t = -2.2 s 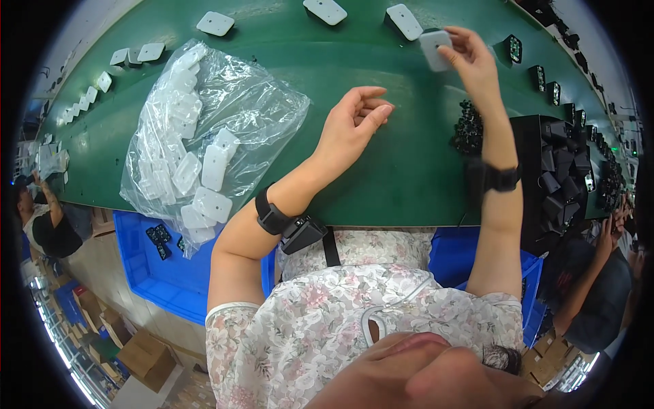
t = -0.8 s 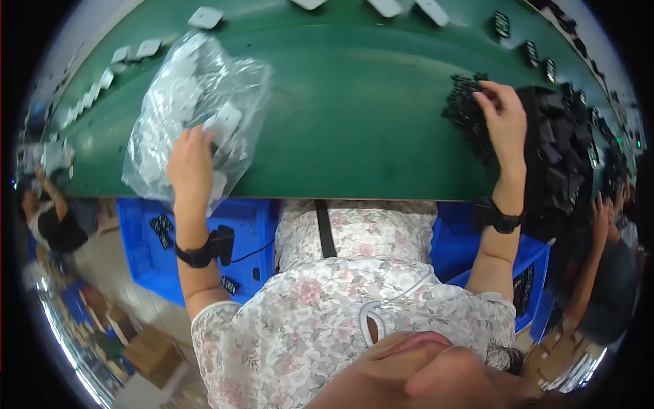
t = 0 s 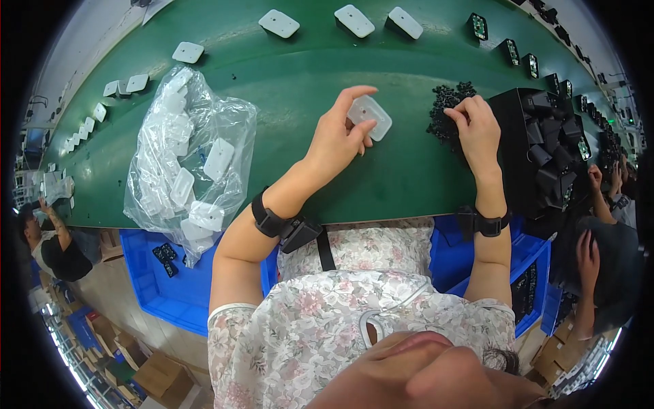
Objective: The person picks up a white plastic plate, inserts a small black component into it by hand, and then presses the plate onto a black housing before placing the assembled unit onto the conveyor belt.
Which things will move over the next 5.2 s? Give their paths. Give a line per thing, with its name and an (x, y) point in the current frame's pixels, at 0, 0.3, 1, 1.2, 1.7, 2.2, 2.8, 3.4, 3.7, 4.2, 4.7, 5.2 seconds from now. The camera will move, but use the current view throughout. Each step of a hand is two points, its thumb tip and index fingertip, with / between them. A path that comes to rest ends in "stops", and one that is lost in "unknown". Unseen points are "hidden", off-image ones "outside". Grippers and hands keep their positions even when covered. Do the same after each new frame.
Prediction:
white plastic plate: (370, 118) (375, 123) (371, 118) (369, 107) (369, 105) (371, 116) (326, 125) (360, 115) (355, 120) (389, 84) (416, 55) (438, 34)
black housing with circuit board: (477, 27) (477, 27) (477, 27) (477, 27) (477, 27) (477, 27) (475, 24) (404, 111) (379, 105) (360, 117) (366, 107) (434, 33)
small black component: hidden (412, 104) (366, 106) (364, 110) hidden hidden (332, 117) (360, 115) hidden hidden hidden hidden
left hand: (373, 119)/(373, 95) (374, 118)/(377, 103) (358, 116)/(363, 106) (360, 110)/(363, 102) (359, 113)/(361, 115) (358, 118)/(363, 115) (324, 101)/(320, 92) (348, 126)/(361, 91) (339, 117)/(356, 83) (313, 138)/(345, 106) (349, 128)/(345, 93) (338, 152)/(322, 112)
right hand: (452, 108)/(460, 108) (412, 94)/(415, 102) (380, 111)/(382, 105) (378, 113)/(381, 109) (373, 117)/(380, 115) (371, 121)/(383, 115) (463, 19)/(483, 18) (405, 116)/(414, 92) (394, 119)/(391, 90) (370, 126)/(356, 102) (372, 110)/(370, 77) (440, 30)/(438, 17)

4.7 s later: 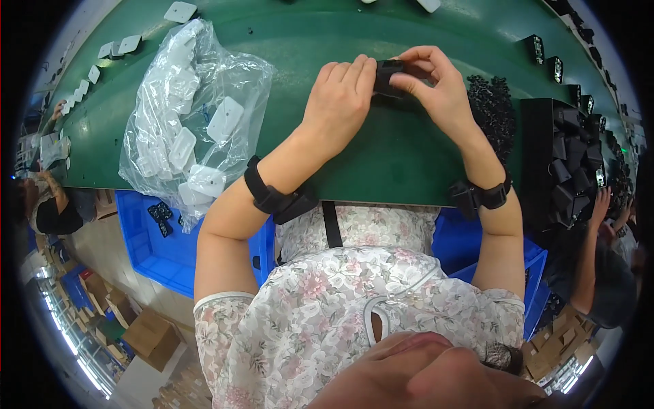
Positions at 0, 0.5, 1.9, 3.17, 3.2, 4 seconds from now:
white plastic plate: (445, 37) (465, 19) (445, 2) stops
black housing with circuit board: (392, 79) (462, 19) (436, 8) stops
left hand: (372, 97)/(374, 61) (367, 119)/(360, 74) (376, 75)/(384, 69) (385, 71)/(397, 62) (382, 71)/(394, 62) (396, 78)/(402, 66)
right hand: (400, 82)/(401, 50) (474, 18)/(474, 5) (458, 101)/(463, 101) (433, 72)/(435, 60) (432, 74)/(434, 62) (421, 71)/(418, 69)

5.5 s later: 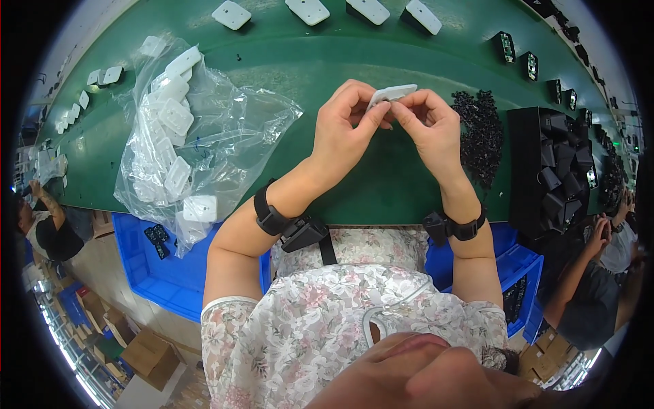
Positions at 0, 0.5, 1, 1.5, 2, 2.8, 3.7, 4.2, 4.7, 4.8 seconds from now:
white plastic plate: (392, 96) (396, 104) (417, 111) (350, 103) (359, 112) (356, 162) (396, 103) (416, 72) (452, 30) (459, 32)
black housing with circuit board: hidden hidden (600, 189) (584, 166) (565, 148) (372, 153) (375, 147) (414, 58) (447, 35) (452, 37)
small black component: (388, 101) (391, 106) (381, 96) (336, 92) (343, 104) hidden hidden hidden hidden hidden
left hand: (384, 104)/(383, 105) (385, 105)/(385, 106) (354, 84)/(367, 77) (351, 96)/(329, 72) (333, 120)/(342, 87) (338, 146)/(361, 119) (368, 146)/(367, 118) (390, 141)/(376, 109) (185, 144)/(182, 131) (177, 130)/(170, 115)
right hand: (394, 106)/(398, 105) (402, 106)/(412, 94) (421, 104)/(428, 88) (537, 130)/(557, 127) (530, 127)/(551, 112) (394, 156)/(391, 131) (401, 124)/(393, 107) (438, 59)/(434, 33) (459, 19)/(456, 17) (462, 20)/(459, 18)

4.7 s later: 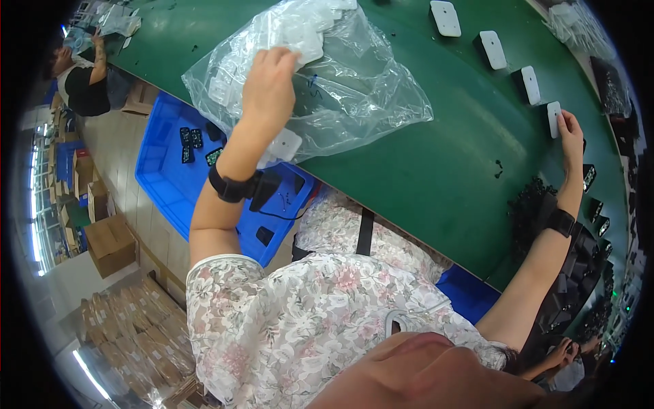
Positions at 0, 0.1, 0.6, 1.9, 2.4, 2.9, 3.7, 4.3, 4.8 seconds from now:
white plastic plate: (554, 120) (558, 124) (550, 103) stops
white plastic plate: (306, 49) (309, 45) (317, 51) (509, 154) (511, 150) (511, 162) (470, 138) (483, 139) (490, 135)
black housing with circuit board: (547, 121) (550, 125) (541, 103) stops
black housing with circuit board: (588, 178) (588, 178) (588, 178) (588, 178) (588, 178) (588, 178) (573, 135) (509, 137) (486, 142)
small black component: hidden hidden hidden (494, 144) (487, 147) (487, 155) (462, 127) (470, 133) hidden
left hand: (296, 66)/(301, 54) (293, 50)/(296, 33) (308, 43)/(304, 22) (482, 141)/(488, 130) (485, 145)/(484, 142) (483, 152)/(482, 148) (467, 117)/(463, 104) (452, 126)/(484, 109) (436, 135)/(471, 124)
right hand: (559, 113)/(558, 109) (562, 115)/(560, 112) (512, 158)/(517, 153) (498, 157)/(502, 157) (489, 154)/(493, 158) (491, 159)/(502, 158) (560, 120)/(575, 121) (506, 144)/(515, 124) (483, 149)/(482, 126)

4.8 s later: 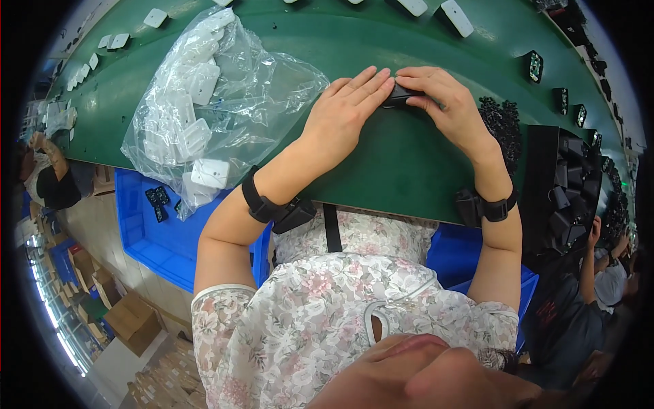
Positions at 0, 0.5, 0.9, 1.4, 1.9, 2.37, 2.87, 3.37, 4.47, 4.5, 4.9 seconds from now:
white plastic plate: (405, 83) (412, 75) (417, 69) (493, 44) (498, 45) (488, 37) stops
white plastic plate: hidden hidden hidden hidden (216, 75) (200, 71) (416, 105) (415, 101) (405, 102) (410, 100) (352, 72)
black housing with circuit board: (403, 93) (405, 94) (409, 57) (484, 47) (489, 49) (478, 39) stops
small black component: (441, 114) (441, 114) (441, 114) (441, 114) (441, 114) (440, 107) (436, 90) (434, 92) (423, 110) (430, 108) (366, 68)
left hand: (360, 107)/(390, 81) (380, 121)/(395, 87) (403, 77)/(392, 65) (341, 176)/(337, 159) (212, 99)/(206, 73) (199, 74)/(197, 63) (413, 94)/(424, 83) (409, 99)/(415, 80) (406, 109)/(411, 103) (407, 108)/(415, 100) (347, 53)/(351, 51)
right hand: (416, 99)/(403, 78) (425, 98)/(405, 81) (431, 63)/(428, 43) (497, 39)/(496, 28) (503, 40)/(503, 32) (443, 106)/(446, 101) (436, 98)/(436, 92) (433, 101)/(439, 99) (421, 111)/(435, 108) (423, 110)/(437, 106) (539, 110)/(554, 100)

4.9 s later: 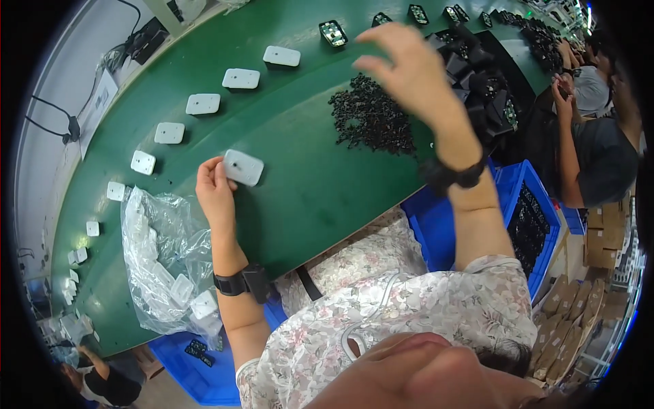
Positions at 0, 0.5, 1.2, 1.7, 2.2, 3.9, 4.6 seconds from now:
white plastic plate: (243, 168) (243, 171) (281, 161) hidden hidden (295, 33) hidden
black housing with circuit board: (453, 15) (447, 14) (309, 186) (272, 165) (285, 162) (293, 43) hidden
small black component: (236, 165) (252, 163) (278, 162) hidden hidden hidden hidden
left hand: (221, 164)/(223, 159) (259, 170)/(226, 160) (263, 178)/(257, 150) (248, 186)/(252, 152) (262, 189)/(267, 159) (164, 274)/(159, 264) (145, 243)/(142, 229)
right hand: (361, 60)/(365, 36) (440, 24)/(443, 8) (320, 194)/(304, 169) (289, 166)/(273, 147) (297, 170)/(281, 150) (300, 3)/outside (357, 74)/(353, 69)

